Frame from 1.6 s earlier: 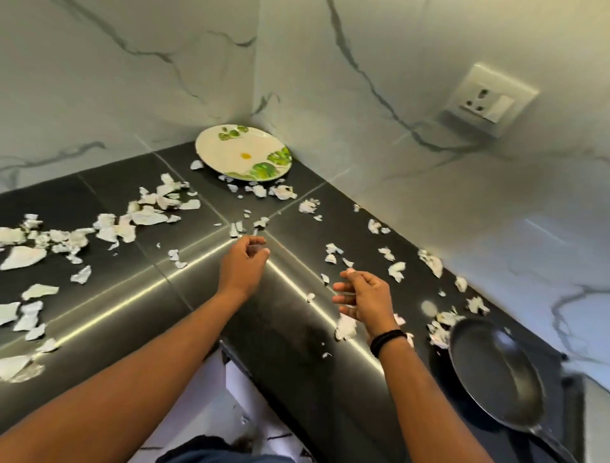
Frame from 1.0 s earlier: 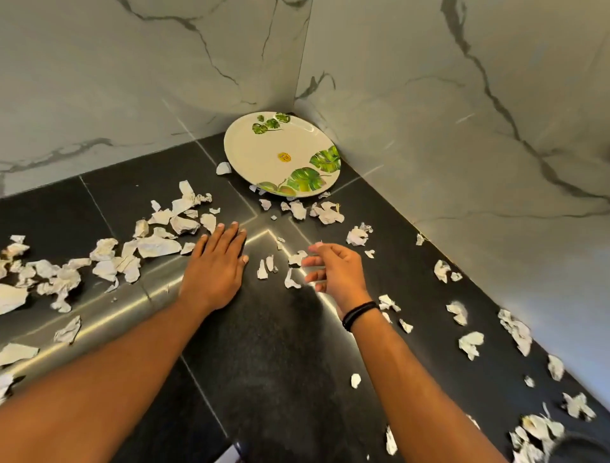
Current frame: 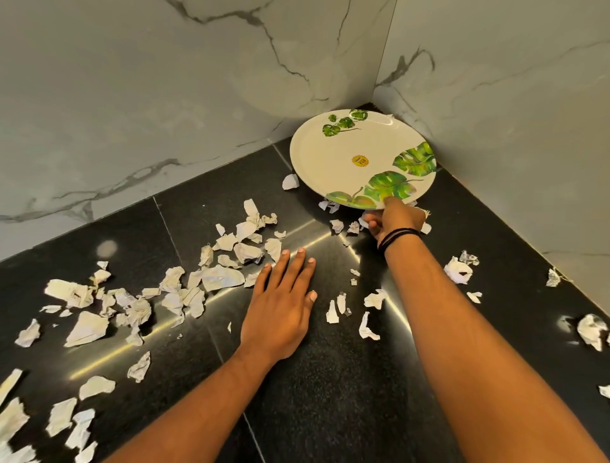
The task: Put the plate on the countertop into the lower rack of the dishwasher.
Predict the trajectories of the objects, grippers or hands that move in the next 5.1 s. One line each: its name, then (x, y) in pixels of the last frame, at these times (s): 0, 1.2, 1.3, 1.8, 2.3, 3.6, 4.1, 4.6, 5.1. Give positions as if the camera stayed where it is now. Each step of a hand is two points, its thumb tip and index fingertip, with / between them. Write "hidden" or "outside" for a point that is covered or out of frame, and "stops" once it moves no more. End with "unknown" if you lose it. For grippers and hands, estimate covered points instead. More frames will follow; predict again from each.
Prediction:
white plate with green leaf print: (362, 158) outside outside hidden hidden outside outside outside outside
left hand: (311, 291)/(309, 258) (392, 323)/(382, 340) (477, 392)/(467, 430) unknown
right hand: (387, 204)/(384, 205) outside outside unknown

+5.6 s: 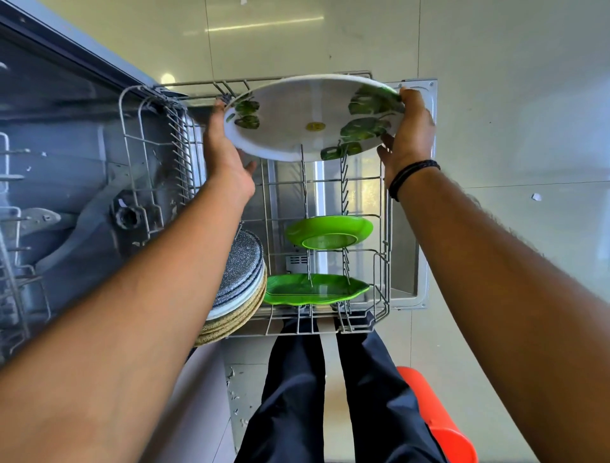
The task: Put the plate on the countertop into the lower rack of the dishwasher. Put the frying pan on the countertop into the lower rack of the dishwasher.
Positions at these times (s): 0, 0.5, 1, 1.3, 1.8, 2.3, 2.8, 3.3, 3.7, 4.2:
white plate with green leaf print: (313, 118) (309, 118) (320, 135) stops
left hand: (227, 103)/(247, 116) (216, 102)/(243, 117) (212, 138)/(233, 152) (188, 190)/(225, 198) outside/(65, 397) unknown
right hand: (398, 91)/(389, 103) (397, 90)/(392, 102) (395, 126)/(390, 137) (345, 177)/(335, 185) unknown

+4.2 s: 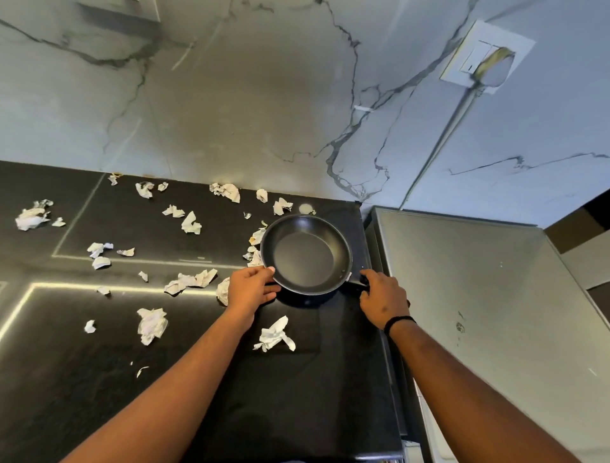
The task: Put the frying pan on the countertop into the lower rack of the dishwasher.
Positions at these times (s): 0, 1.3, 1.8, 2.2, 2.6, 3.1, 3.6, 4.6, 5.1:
black and blue frying pan: (306, 254) (495, 461) outside outside outside outside outside outside outside
left hand: (272, 271)/(275, 275) (453, 398)/(448, 421) outside outside outside outside outside outside outside
right hand: (363, 292)/(362, 273) outside outside outside outside outside outside outside outside

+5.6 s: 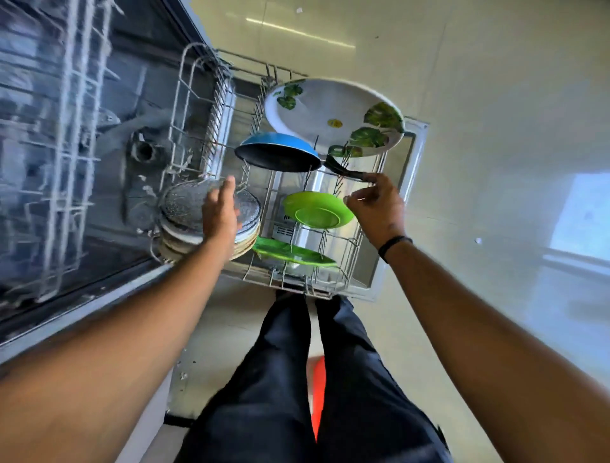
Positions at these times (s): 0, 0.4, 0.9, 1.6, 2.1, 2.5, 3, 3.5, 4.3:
white plate with green leaf print: (335, 117) (335, 117) (335, 117) (335, 117) (335, 117) (335, 117) (335, 117) (325, 120) (296, 112)
left hand: (228, 175)/(235, 192) (207, 282)/(216, 290) (106, 306)/(132, 283) unknown
right hand: (346, 199)/(358, 181) (397, 280)/(388, 278) (561, 147)/(518, 142) unknown

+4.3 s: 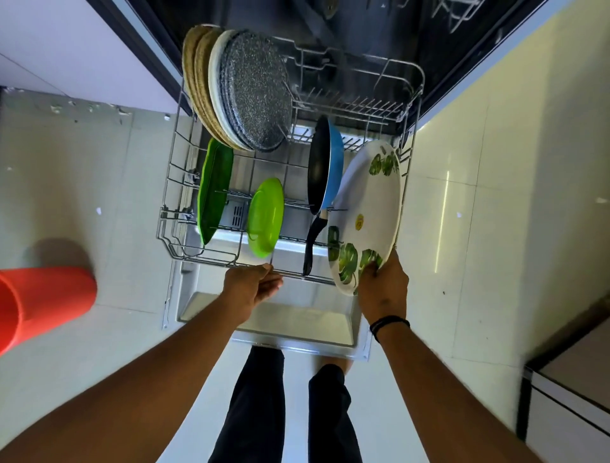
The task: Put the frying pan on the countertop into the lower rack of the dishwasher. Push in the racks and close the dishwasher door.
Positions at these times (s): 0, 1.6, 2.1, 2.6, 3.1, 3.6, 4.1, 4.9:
white plate with green leaf print: (364, 218) (384, 80) (391, 40) (393, 27) (390, 46) stops
steel dishwasher door: (278, 253) (278, 253) (278, 253) (278, 253) (278, 253) (278, 253) (278, 253) (292, 229)
left hand: (270, 267)/(274, 272) (292, 123)/(293, 134) (293, 77)/(300, 79) (301, 61)/(307, 65) (304, 121)/(309, 130) (249, 304)/(251, 316) (223, 329)/(220, 342) (223, 319)/(225, 323)
right hand: (373, 264)/(378, 245) (372, 116)/(414, 82) (377, 112)/(407, 66) (380, 108)/(410, 52) (349, 167)/(352, 133) (282, 317)/(280, 306) (256, 347)/(255, 321) (250, 347)/(245, 315)

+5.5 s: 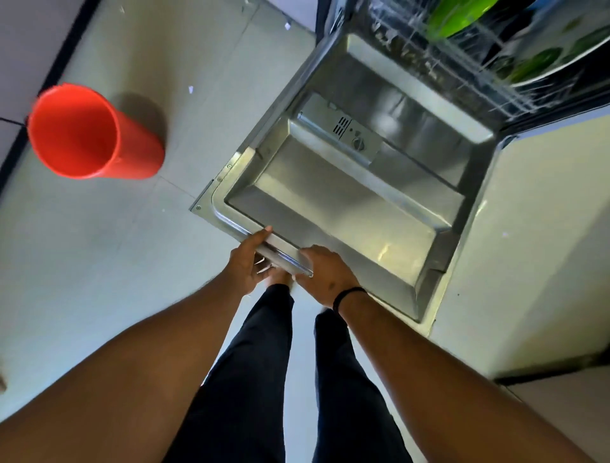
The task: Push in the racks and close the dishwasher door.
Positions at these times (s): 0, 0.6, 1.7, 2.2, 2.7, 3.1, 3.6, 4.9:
steel dishwasher door: (362, 177) (468, 121) outside outside outside outside outside outside
left hand: (273, 231)/(270, 235) (333, 149)/(317, 163) outside unknown
right hand: (292, 275)/(300, 255) (386, 239)/(391, 170) unknown

